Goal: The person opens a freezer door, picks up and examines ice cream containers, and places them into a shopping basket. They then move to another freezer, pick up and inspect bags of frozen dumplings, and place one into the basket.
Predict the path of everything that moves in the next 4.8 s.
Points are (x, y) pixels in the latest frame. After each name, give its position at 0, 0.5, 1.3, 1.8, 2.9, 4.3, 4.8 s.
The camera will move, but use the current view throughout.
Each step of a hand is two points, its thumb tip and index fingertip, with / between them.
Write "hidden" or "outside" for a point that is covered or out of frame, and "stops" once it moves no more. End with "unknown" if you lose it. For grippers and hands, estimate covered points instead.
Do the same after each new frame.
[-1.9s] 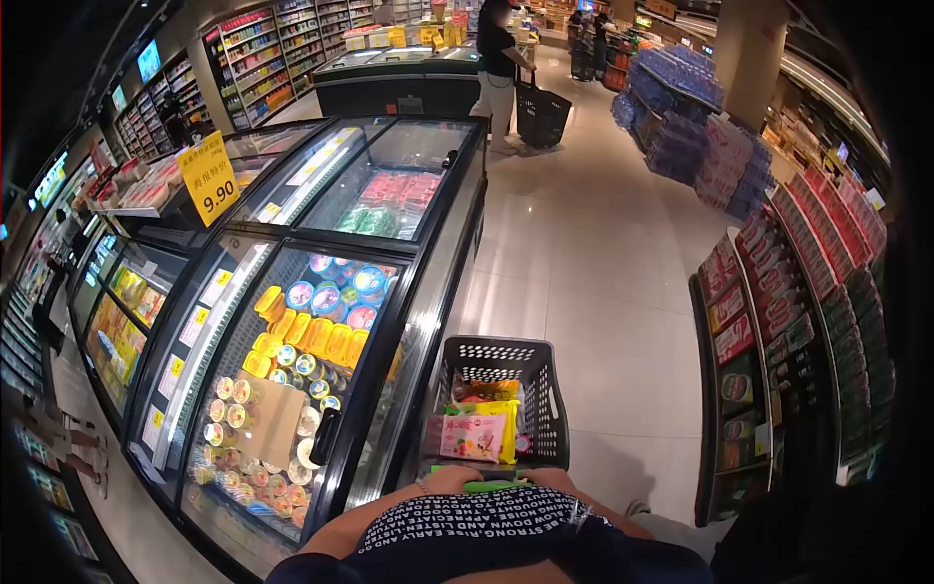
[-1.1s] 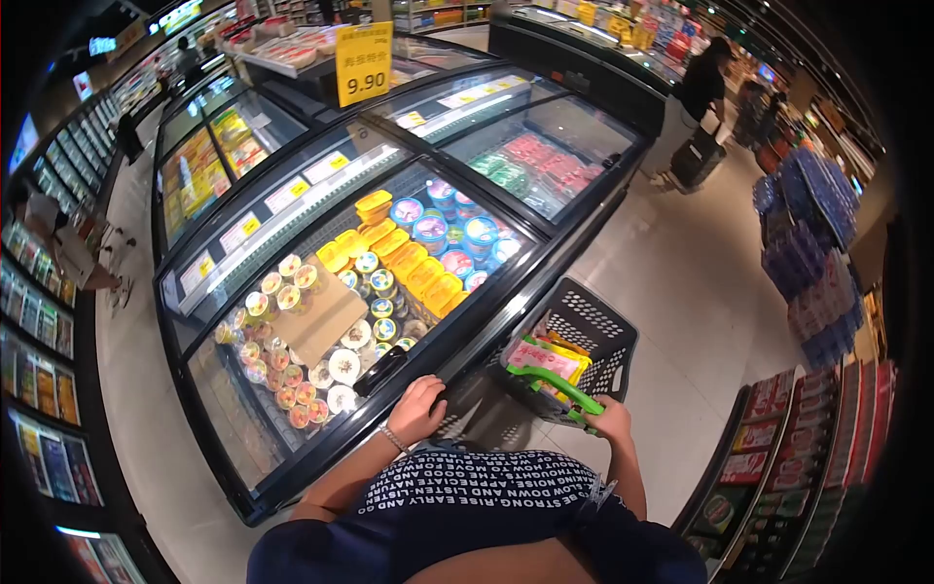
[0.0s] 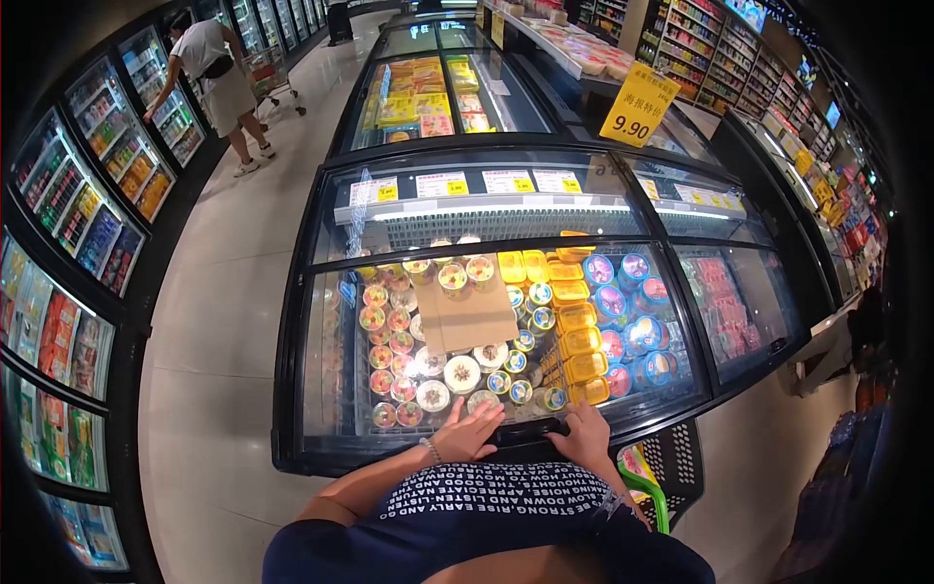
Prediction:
sliding glass freezer lid with black handle: (493, 339) (496, 332) (477, 235) (482, 215) (485, 226) stops
left hand: (493, 449)/(501, 416) (494, 436)/(501, 402) (476, 297)/(477, 266) (472, 269)/(467, 240) (471, 439)/(462, 437) stops
right hand: (552, 434)/(568, 419) (547, 424)/(565, 410) (519, 294)/(536, 271) (511, 262)/(519, 236) (575, 420)/(576, 416) stops

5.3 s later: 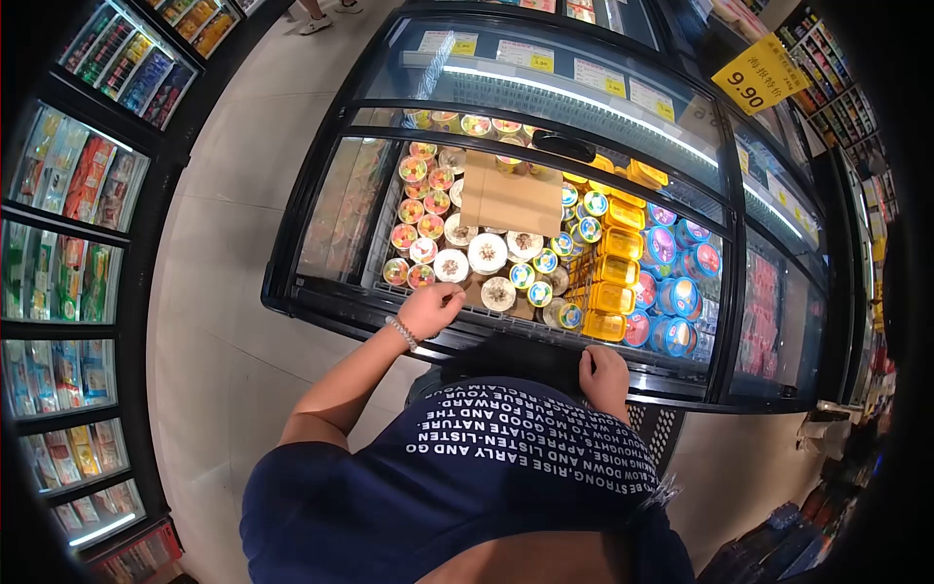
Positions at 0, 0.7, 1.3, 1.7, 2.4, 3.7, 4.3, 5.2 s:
brown ice cream tub with clear lid: (487, 253) (487, 253) (488, 252) (464, 262) (619, 309) (634, 318) (614, 291) (594, 289)
left hand: (463, 298)/(459, 299) (476, 259)/(468, 265) (482, 260)/(473, 266) (464, 264)/(454, 261) (585, 341)/(570, 262) (592, 309)/(638, 281) (551, 239)/(640, 295) (582, 326)/(562, 235)

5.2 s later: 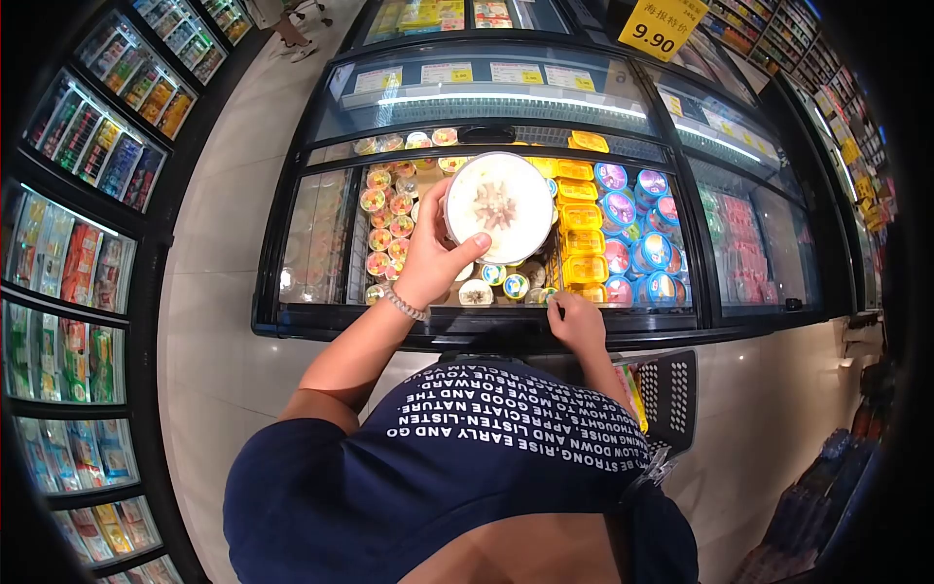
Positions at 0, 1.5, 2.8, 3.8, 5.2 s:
brown ice cream tub with clear lid: (499, 209) (482, 206) (559, 268) (565, 279) (629, 412)
brown ice cream tub with clear lid: (451, 250) (451, 250) (457, 250) (482, 210) (661, 392)
left hand: (492, 237)/(459, 176) (468, 245)/(468, 206) (483, 246)/(476, 256) (458, 213)/(463, 199) (687, 383)/(675, 372)
right hand: (552, 304)/(557, 299) (527, 275)/(533, 254) (559, 289)/(593, 269) (568, 280)/(594, 262) (641, 414)/(640, 415)

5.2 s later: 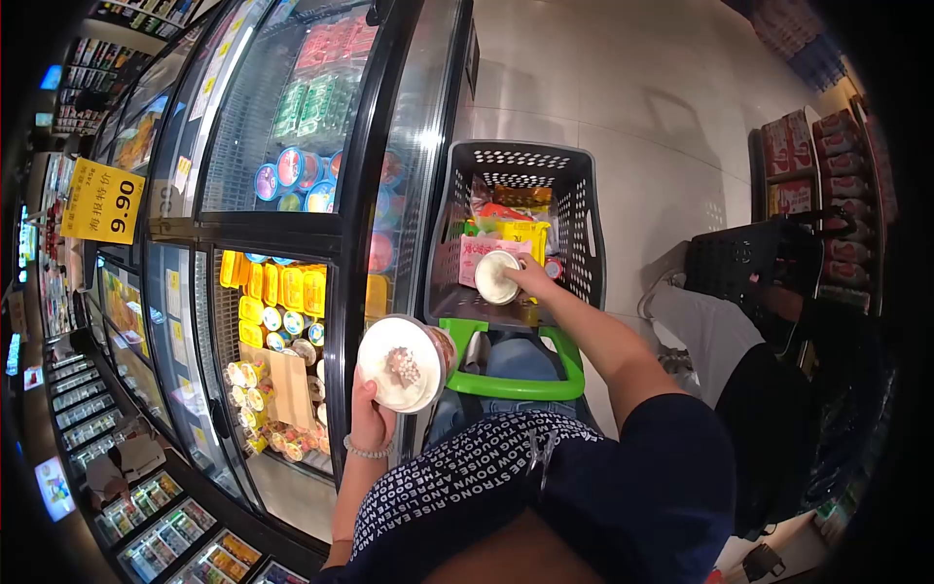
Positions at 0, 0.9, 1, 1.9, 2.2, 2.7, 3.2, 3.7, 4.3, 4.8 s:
sliding glass freezer lid with black handle: (178, 343) (178, 343) (178, 343) (178, 343) (178, 343) (178, 343) (195, 407) (237, 405) (280, 372) (278, 337)
brown ice cream tub with clear lid: (501, 276) (466, 272) stops
brown ice cream tub with clear lid: (406, 364) (471, 316) (489, 287) (505, 266) stops
left hand: (368, 380)/(379, 348) (456, 341)/(434, 322) (456, 341)/(438, 318) (394, 421)/(395, 409) (333, 448)/(336, 438) (227, 431)/(223, 428) (216, 410)/(210, 412) (272, 446)/(259, 450) (324, 470)/(319, 472) (360, 393)/(344, 380)
right hand: (501, 273)/(510, 258) (473, 307)/(454, 290) (486, 280)/(486, 267) (507, 282)/(508, 285) (404, 332)/(411, 334) (306, 393)/(304, 392) (307, 391)/(307, 390) (309, 393)/(303, 386) (333, 407)/(315, 393) (496, 371)/(513, 373)

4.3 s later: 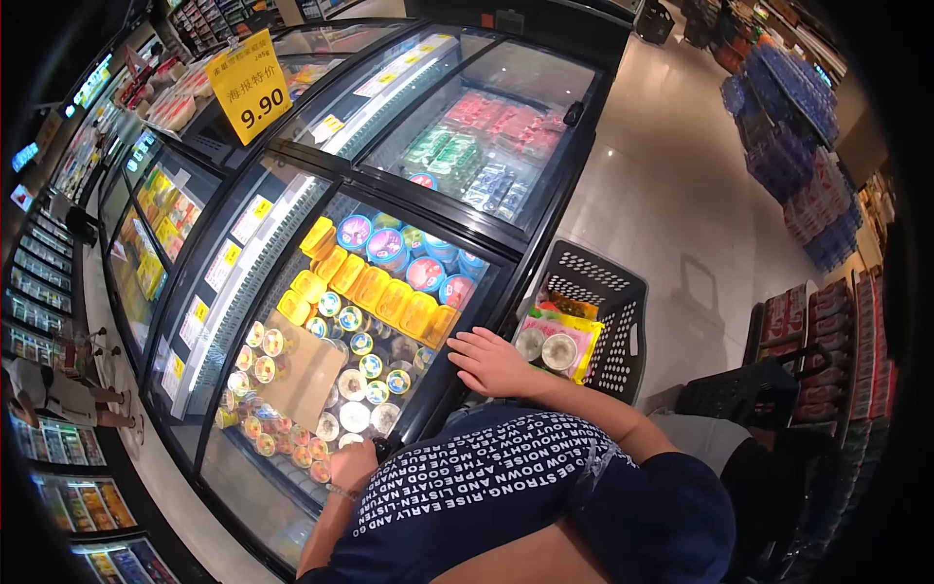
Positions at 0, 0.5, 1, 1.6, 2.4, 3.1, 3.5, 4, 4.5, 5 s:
black wheeled shopping basket with green handle: (581, 328) (580, 325) (590, 300) (611, 266) (631, 221) (639, 195) (651, 175) (660, 156) (667, 136) (661, 118)
sliding glass freezer lid with black handle: (339, 347) (335, 321) stops
left hand: (376, 452)/(366, 453) (515, 360)/(510, 343) (582, 336)/(564, 335) (614, 291)/(600, 284) (640, 222)/(636, 217) (648, 181)/(644, 179) (658, 154)/(653, 151) (668, 133)/(663, 132) (680, 111)/(675, 110) (691, 108)/(685, 107)
right hand: (465, 373)/(454, 353) (601, 383)/(605, 393) (618, 338)/(620, 340) (642, 277)/(645, 282) (656, 215)/(660, 218) (671, 194)/(677, 198) (680, 168)/(682, 169) (688, 140)/(691, 145) (695, 122)/(698, 125) (705, 110)/(705, 111)

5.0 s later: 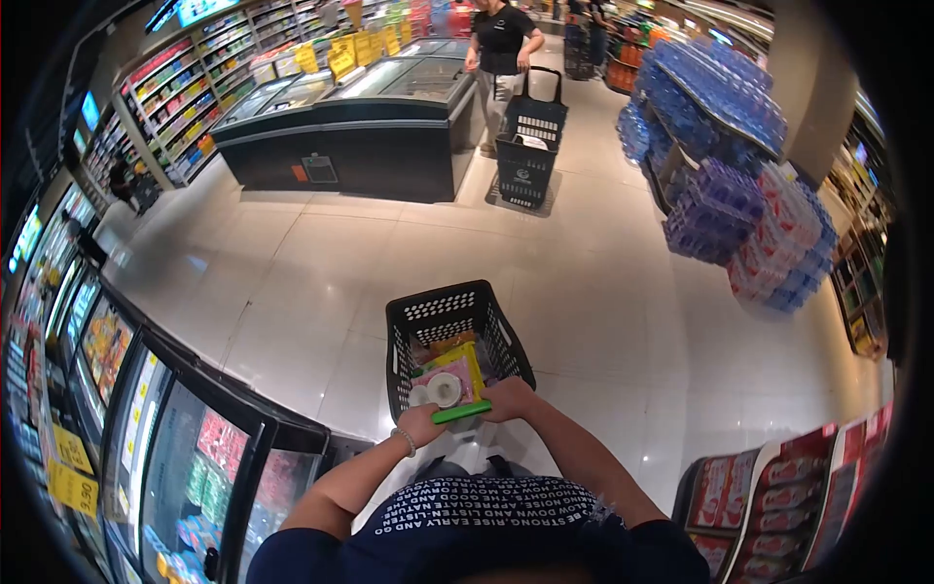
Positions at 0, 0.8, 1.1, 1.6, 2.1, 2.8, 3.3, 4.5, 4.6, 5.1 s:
black wheeled shopping basket with green handle: (455, 355) (407, 294) (402, 296) (427, 284) (443, 299) (443, 347) (426, 403) (350, 526) (346, 536) outside
left hand: (445, 423)/(437, 417) (469, 344)/(466, 334) (470, 346)/(460, 343) (501, 293)/(493, 299) (502, 253)/(486, 264) (464, 264)/(449, 280) (450, 325)/(432, 340) (389, 478)/(394, 491) (385, 490)/(390, 503) (359, 555)/(360, 565)
right hand: (482, 417)/(491, 404) (477, 308)/(473, 296) (471, 295)/(465, 287) (482, 264)/(475, 257) (462, 241)/(454, 237) (416, 263)/(405, 271) (398, 320)/(389, 324) (358, 465)/(358, 471) (353, 478)/(353, 484) (333, 543)/(332, 547)

